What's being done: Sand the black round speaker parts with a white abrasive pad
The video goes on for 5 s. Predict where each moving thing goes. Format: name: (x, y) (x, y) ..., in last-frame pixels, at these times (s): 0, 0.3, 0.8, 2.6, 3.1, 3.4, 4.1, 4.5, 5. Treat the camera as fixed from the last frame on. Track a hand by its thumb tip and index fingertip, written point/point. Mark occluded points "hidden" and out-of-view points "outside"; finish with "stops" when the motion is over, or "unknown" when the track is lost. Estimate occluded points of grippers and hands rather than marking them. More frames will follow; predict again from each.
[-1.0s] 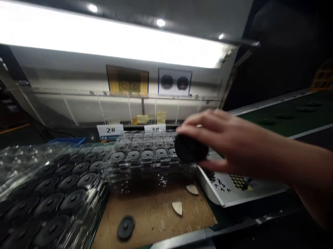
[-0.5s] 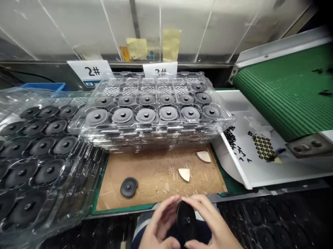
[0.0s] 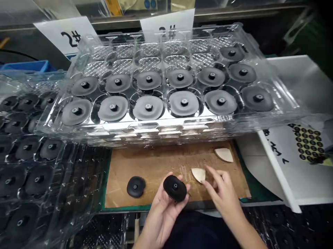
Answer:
black round speaker part: (175, 188) (165, 183) (171, 212) hidden (162, 220) (163, 223) outside outside outside
white wedge-shaped abrasive pad: (199, 174) (194, 179) (181, 230) hidden (198, 195) (199, 192) outside outside outside
left hand: (167, 191)/(172, 175) (157, 187)/(162, 170) (173, 233)/(172, 191) unknown
right hand: (202, 183)/(202, 169) (196, 180)/(192, 174) (177, 231)/(162, 231) outside (195, 202)/(192, 191) (198, 194)/(193, 184) outside outside outside

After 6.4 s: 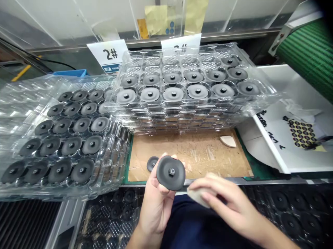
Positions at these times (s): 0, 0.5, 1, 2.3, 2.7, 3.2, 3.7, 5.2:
black round speaker part: (171, 173) (188, 168) (200, 165) (228, 210) (215, 196) (194, 183) (176, 170) (202, 175)
white wedge-shaped abrasive pad: (199, 196) (193, 171) (224, 177) hidden hidden (209, 159) (195, 169) (206, 154)
left hand: (169, 179)/(165, 156) (183, 171)/(181, 155) (195, 167)/(195, 153) (229, 193)/(236, 195) (209, 196)/(217, 180) (189, 187)/(191, 167) (168, 171)/(172, 156) (196, 176)/(199, 159)
right hand: (198, 195)/(187, 194) (207, 181)/(193, 177) (221, 173)/(212, 169) (238, 193)/(218, 195) (204, 176)/(197, 173) (208, 163)/(197, 159) (198, 164)/(192, 163) (208, 154)/(199, 149)

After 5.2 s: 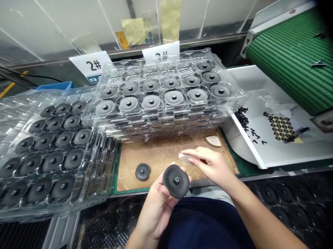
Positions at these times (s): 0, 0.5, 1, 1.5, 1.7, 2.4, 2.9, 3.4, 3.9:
black round speaker part: (176, 181) (179, 184) (181, 179) (172, 172) (172, 181) (177, 192) (172, 203) (142, 197) (149, 191)
white wedge-shaped abrasive pad: (186, 158) (174, 175) (192, 174) (191, 167) (168, 172) (173, 173) (178, 159) (170, 167) (167, 167)
left hand: (167, 184)/(177, 165) (171, 182)/(176, 164) (171, 179)/(175, 161) (163, 175)/(169, 160) (167, 177)/(170, 161) (174, 188)/(177, 166) (157, 199)/(177, 181) (125, 193)/(149, 179) (162, 202)/(123, 180)
right hand: (187, 158)/(179, 154) (193, 177)/(178, 173) (198, 178)/(184, 174) (191, 164)/(185, 161) (183, 169)/(171, 164) (185, 183)/(169, 185) (180, 158)/(171, 160) (177, 167)/(169, 171) (175, 179)/(168, 167)

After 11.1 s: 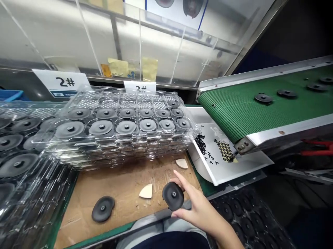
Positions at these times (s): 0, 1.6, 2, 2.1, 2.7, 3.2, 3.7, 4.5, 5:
black round speaker part: (173, 196) (171, 181) (171, 181) (171, 181) (175, 196) (148, 212) (101, 223) (114, 213) (146, 213)
white wedge-shaped abrasive pad: (146, 192) (146, 192) (146, 192) (146, 192) (146, 192) (146, 192) (146, 192) (143, 202) (144, 227)

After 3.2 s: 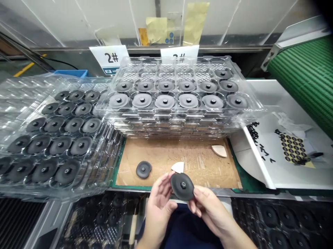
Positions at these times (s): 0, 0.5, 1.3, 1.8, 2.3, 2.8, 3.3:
black round speaker part: (183, 186) (143, 180) (153, 177) (185, 190) (193, 190) (172, 187) (155, 181)
white wedge-shaped abrasive pad: (178, 167) (178, 167) (177, 175) (186, 205) (187, 172) (182, 202) (160, 202)
left hand: (174, 203)/(166, 175) (135, 187)/(138, 170) (144, 183)/(151, 167) (190, 200)/(184, 170) (193, 196)/(188, 167) (169, 199)/(170, 167) (149, 188)/(153, 165)
right hand: (191, 188)/(190, 205) (176, 181)/(174, 174) (174, 180)/(168, 174) (190, 198)/(176, 193) (198, 189)/(184, 181) (189, 198)/(176, 194) (167, 187)/(158, 186)

